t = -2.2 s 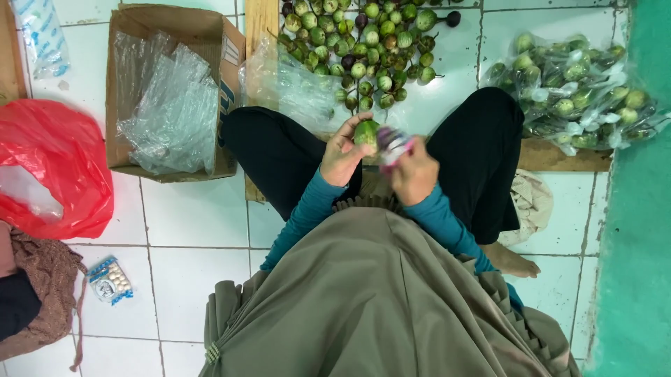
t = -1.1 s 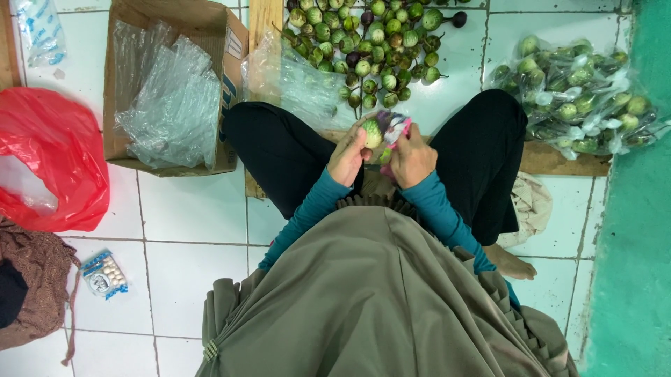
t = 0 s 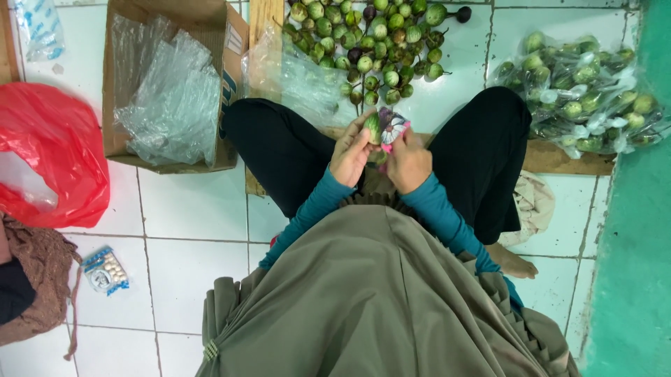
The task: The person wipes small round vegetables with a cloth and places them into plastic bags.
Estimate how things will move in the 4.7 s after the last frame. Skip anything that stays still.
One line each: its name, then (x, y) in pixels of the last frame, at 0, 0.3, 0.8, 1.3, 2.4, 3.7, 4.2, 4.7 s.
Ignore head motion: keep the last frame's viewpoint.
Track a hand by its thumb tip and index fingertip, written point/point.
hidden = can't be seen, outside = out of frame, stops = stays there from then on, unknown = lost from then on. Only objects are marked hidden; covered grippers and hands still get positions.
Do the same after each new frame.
pink patterned cloth: (392, 131) (393, 137) (407, 160) (397, 165) stops
large green striped eggplant: (372, 129) (368, 124) (370, 118) (393, 126) (424, 115) (387, 134) (368, 169) (391, 142)
clear plastic bag: hidden hidden hidden hidden (380, 118) (373, 147) (379, 135) (381, 141)
left hand: (368, 132)/(372, 109) (354, 124)/(364, 111) (365, 120)/(363, 101) (385, 117)/(385, 112) (348, 122)/(353, 101) (379, 152)/(369, 115) (371, 139)/(359, 110) (375, 146)/(374, 117)
right hand: (391, 144)/(394, 133) (390, 154)/(392, 145) (420, 134)/(428, 136) (394, 135)/(397, 109) (437, 123)/(426, 100) (397, 141)/(397, 116) (371, 184)/(372, 153) (389, 151)/(392, 130)

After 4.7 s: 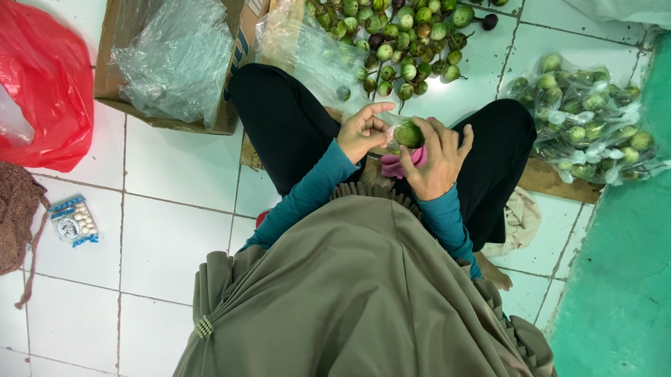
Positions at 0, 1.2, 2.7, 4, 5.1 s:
pink patterned cloth: (401, 162) (401, 162) (404, 157) (453, 121) (454, 122)
large green striped eggplant: (409, 134) (392, 128) hidden hidden hidden
clear plastic bag: (396, 132) (389, 135) (326, 80) (341, 83) (341, 83)
left hand: (388, 137)/(393, 107) (373, 128)/(388, 111) (297, 68)/(298, 52) (442, 93)/(443, 84) (421, 91)/(417, 76)
right hand: (404, 143)/(413, 120) (413, 128)/(411, 109) (422, 127)/(426, 125) (497, 84)/(492, 88) (484, 89)/(485, 96)

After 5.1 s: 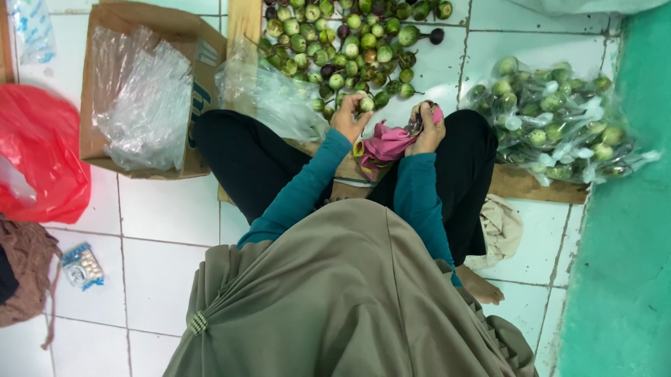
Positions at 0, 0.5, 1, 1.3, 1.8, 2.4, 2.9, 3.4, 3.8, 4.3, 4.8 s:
pink patterned cloth: (395, 139) (365, 146) (359, 168) (358, 165) (357, 160) (360, 163) (362, 164) (354, 174) (353, 171) (352, 164) (356, 172)
small green eggplant: (366, 104) (356, 143) (361, 149) (358, 145) (353, 146) (350, 149) (357, 153) (351, 153) (349, 146) (349, 144) (354, 144)
left hand: (368, 111)/(361, 97) (361, 148)/(360, 135) (361, 154)/(362, 138) (364, 151)/(357, 135) (357, 149)/(354, 131) (353, 154)/(352, 137) (361, 158)/(355, 130) (360, 165)/(347, 131) (348, 152)/(354, 141) (344, 139)/(350, 140) (350, 140)/(357, 138)
right hand: (426, 102)/(428, 108) (362, 127)/(367, 136) (361, 129)/(363, 129) (362, 144)/(369, 138) (360, 155)/(355, 150) (367, 155)/(363, 154) (369, 160)/(367, 152) (359, 165)/(356, 165) (358, 163)/(354, 166) (354, 167)/(354, 164) (360, 168)/(355, 168)

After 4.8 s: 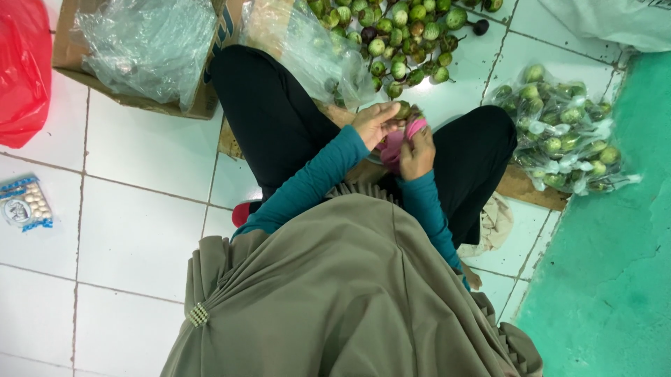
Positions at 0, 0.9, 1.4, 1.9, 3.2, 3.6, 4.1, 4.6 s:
pink patterned cloth: (402, 139) (404, 137) (400, 138) (415, 137) (412, 152) (405, 152) (401, 128) (375, 87)
small green eggplant: (402, 110) (406, 115) (406, 108) (403, 118) (409, 129) (399, 133) hidden hidden
left hand: (401, 105)/(403, 105) (408, 116)/(407, 104) (403, 106)/(409, 99) (401, 113)/(407, 110) (407, 117)/(416, 117) (396, 121)/(402, 123) (355, 71)/(340, 63) (352, 71)/(340, 57)
right hand: (407, 136)/(403, 135) (413, 138)/(407, 138) (406, 142)/(402, 143) (437, 123)/(437, 116) (424, 128)/(425, 133) (406, 126)/(416, 121) (402, 107)/(411, 117) (357, 73)/(374, 84)

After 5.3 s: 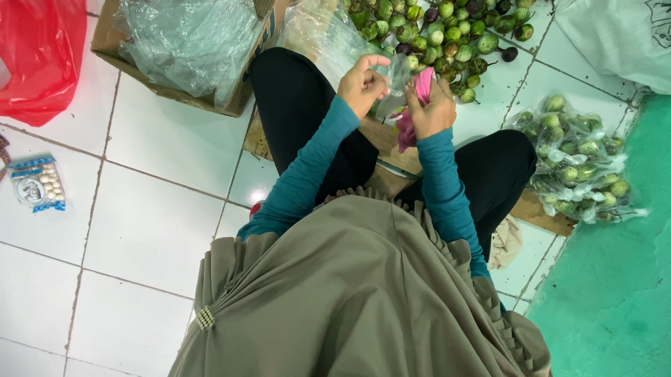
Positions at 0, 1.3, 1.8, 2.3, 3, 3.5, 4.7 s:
pink patterned cloth: (415, 105) (446, 155) (433, 163) (431, 163) (421, 161) (411, 159) (406, 157)
clear plastic bag: (392, 84) (448, 80) stops
small pale green eggplant: hidden (390, 103) (430, 143) (438, 144) (418, 129) (414, 125) (406, 125)
left hand: (384, 80)/(387, 64) (378, 90)/(379, 87) (433, 152)/(434, 129) (436, 152)/(439, 126) (428, 137)/(429, 115) (412, 132)/(414, 117) (412, 133)/(411, 111)
right hand: (407, 86)/(419, 99) (458, 146)/(466, 139) (443, 154)/(440, 143) (451, 152)/(436, 154) (421, 156)/(419, 156) (411, 161)/(407, 161) (403, 160)/(407, 139)

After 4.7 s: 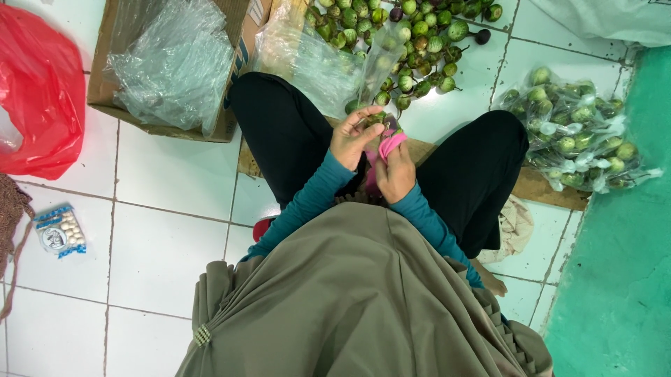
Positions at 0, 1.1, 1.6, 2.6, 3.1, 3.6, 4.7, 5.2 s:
pink patterned cloth: (386, 152) (395, 145) (390, 149) (406, 144) (398, 146) (392, 146) (398, 139) (399, 146)
small pale green eggplant: (376, 120) (384, 132) (380, 124) (377, 122) (381, 130) (362, 120) (369, 115) (367, 139)
left hand: (383, 127)/(379, 107) (384, 142)/(358, 89) (379, 130)/(385, 121) (374, 116)/(383, 120) (378, 123)/(381, 122) (358, 114)/(356, 104) (366, 110)/(358, 101) (364, 136)/(356, 125)
right hand: (383, 156)/(383, 134) (399, 142)/(397, 132) (394, 148)/(390, 147) (410, 142)/(415, 145) (405, 141)/(407, 143) (375, 154)/(378, 154) (382, 148)/(388, 141) (381, 157)/(387, 145)

